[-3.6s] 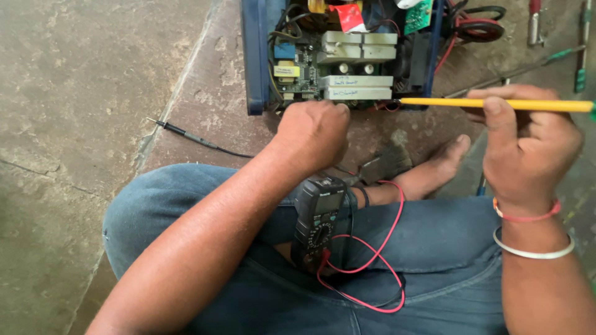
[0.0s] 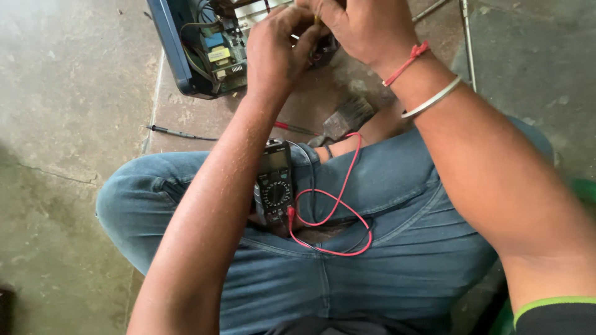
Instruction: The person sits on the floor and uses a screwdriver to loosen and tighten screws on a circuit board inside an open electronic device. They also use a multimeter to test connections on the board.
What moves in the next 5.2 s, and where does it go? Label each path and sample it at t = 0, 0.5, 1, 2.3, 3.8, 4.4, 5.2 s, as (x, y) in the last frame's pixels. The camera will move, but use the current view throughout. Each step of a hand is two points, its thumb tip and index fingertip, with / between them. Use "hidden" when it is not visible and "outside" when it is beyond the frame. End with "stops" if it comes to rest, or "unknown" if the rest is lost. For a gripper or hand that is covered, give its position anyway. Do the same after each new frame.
yellow screwdriver with green handle: hidden (311, 16) (315, 13) outside outside (313, 1) outside
left hand: (317, 30)/(314, 19) (319, 27)/(312, 20) (322, 25)/(309, 19) (328, 37)/(323, 24) (314, 83)/(315, 87) (322, 82)/(322, 85) (246, 69)/(254, 81)

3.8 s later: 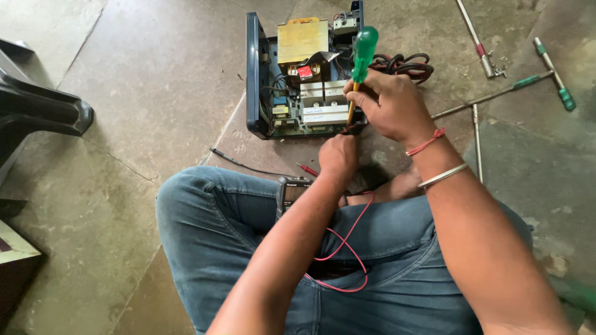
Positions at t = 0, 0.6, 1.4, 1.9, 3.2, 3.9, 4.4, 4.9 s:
yellow screwdriver with green handle: (358, 82) (352, 89) (385, 81) (390, 76) (406, 111) (403, 143) (386, 148) (392, 127)
small metal screw: hidden hidden hidden hidden (302, 129) (289, 121) (273, 118) (264, 116)
left hand: (349, 149)/(349, 152) (355, 149)/(354, 151) (298, 124)/(301, 134) (309, 137)/(308, 131) (287, 130)/(291, 122) (280, 119)/(283, 113) (267, 119)/(269, 113) (259, 119)/(262, 112)
right hand: (348, 95)/(350, 85) (341, 99)/(353, 89) (370, 93)/(381, 88) (374, 86)/(387, 89) (420, 107)/(420, 104) (427, 151)/(427, 139) (395, 181)/(409, 148) (402, 127)/(401, 127)

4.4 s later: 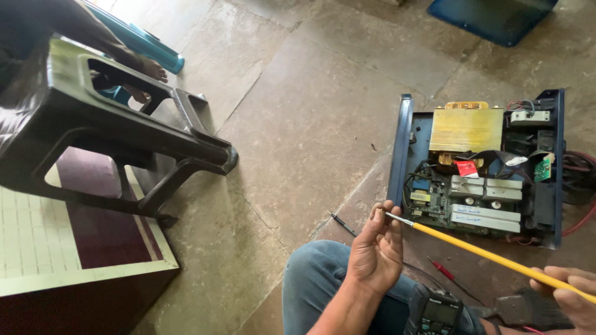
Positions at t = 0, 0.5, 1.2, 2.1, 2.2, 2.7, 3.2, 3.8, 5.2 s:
yellow screwdriver with green handle: (531, 273) (549, 256) (553, 254) (533, 240) (527, 237) (580, 240) outside outside outside
small metal screw: (385, 213) (375, 211) (367, 213) (368, 213) (367, 212) (398, 217) (437, 234) (433, 223) (428, 220)
left hand: (378, 214)/(379, 206) (369, 215)/(372, 206) (365, 219)/(365, 206) (366, 220)/(366, 208) (366, 219)/(367, 206) (393, 221)/(398, 210) (430, 232)/(431, 220) (426, 229)/(430, 219) (421, 226)/(426, 215)
right hand: (545, 323)/(571, 283) (568, 262)/(567, 261) (566, 258)/(555, 246) (569, 247)/(556, 237) (568, 246)/(556, 236) outside/(581, 231) outside outside outside

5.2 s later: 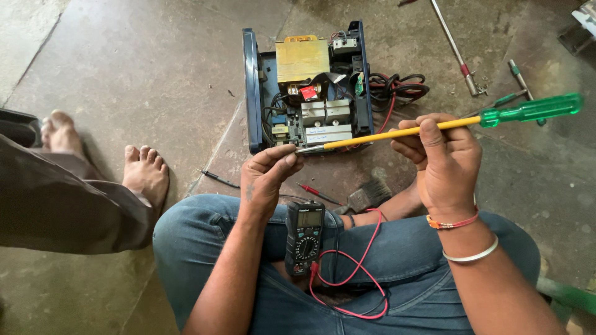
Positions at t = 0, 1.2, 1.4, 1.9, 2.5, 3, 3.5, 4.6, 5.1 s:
yellow screwdriver with green handle: (440, 126) (404, 133) (386, 137) (383, 139) (428, 125) (435, 122) (415, 125) (440, 140) (452, 135)
small metal screw: (295, 152) (280, 144) (270, 140) (271, 145) hidden hidden (279, 151) hidden hidden
left hand: (290, 158)/(293, 148) (274, 150)/(278, 138) (268, 148)/(272, 133) (291, 152)/(294, 138) (255, 153)/(254, 148) (284, 195)/(289, 187) (275, 158)/(273, 156) (265, 146)/(262, 139) (267, 137)/(264, 130)
right hand: (429, 123)/(422, 119) (403, 132)/(397, 126) (393, 135)/(386, 131) (386, 137)/(382, 132) (415, 120)/(410, 115) (413, 117)/(407, 120) (396, 121)/(392, 127) (399, 147)/(394, 146) (415, 135)/(409, 137)

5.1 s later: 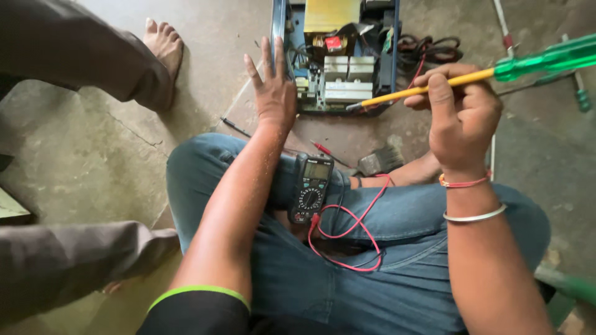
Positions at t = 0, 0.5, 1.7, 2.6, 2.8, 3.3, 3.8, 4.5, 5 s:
yellow screwdriver with green handle: (475, 76) (481, 75) (470, 67) (448, 75) (418, 79) (402, 85) (398, 87) (400, 83) (384, 86)
small metal screw: hidden hidden hidden (296, 108) (304, 102) (304, 103) (301, 100) (298, 97) (286, 100)
left hand: (286, 89)/(283, 82) (283, 91)/(279, 93) (285, 80)/(279, 85) (281, 97)/(286, 98) (290, 100)/(295, 97) (296, 100)/(306, 97) (293, 99)/(304, 95) (285, 95)/(302, 91) (279, 115)/(290, 122)
right hand: (435, 75)/(429, 79) (448, 72)/(441, 76) (445, 61)/(440, 69) (425, 72)/(419, 73) (415, 73)/(409, 73) (395, 83)/(393, 84) (390, 85)/(390, 85) (392, 79)/(393, 81) (362, 86)/(368, 87)

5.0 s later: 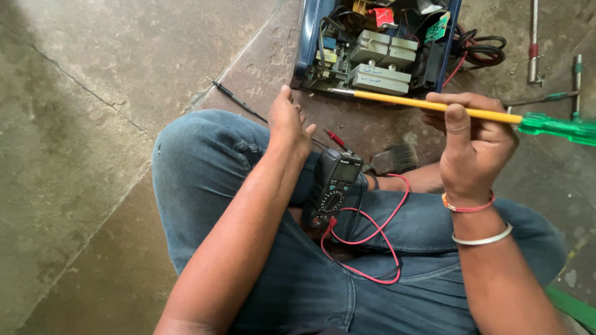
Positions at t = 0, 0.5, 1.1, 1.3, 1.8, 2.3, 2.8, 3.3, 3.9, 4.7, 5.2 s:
yellow screwdriver with green handle: (480, 114) (431, 100) (411, 96) (411, 95) (409, 102) (404, 106) (395, 108) (393, 108) (387, 105) (377, 103) (366, 87)
small metal screw: (330, 89) (305, 91) hidden hidden hidden hidden hidden hidden hidden hidden hidden
left hand: (286, 88)/(290, 95) (276, 88)/(300, 91) (278, 90)/(295, 93) (287, 93)/(300, 96) (306, 103)/(307, 87) (301, 102)/(301, 85) (300, 96)/(297, 84) (302, 90)/(307, 91) stops
right hand: (453, 107)/(448, 103) (394, 96)/(394, 94) (373, 93)/(375, 90) (375, 92)/(376, 89) (371, 97)/(375, 89) (368, 101)/(373, 90) (360, 104)/(365, 93) (358, 104)/(362, 93) (352, 102)/(357, 90) (343, 102)/(350, 88) (336, 92)/(344, 81)

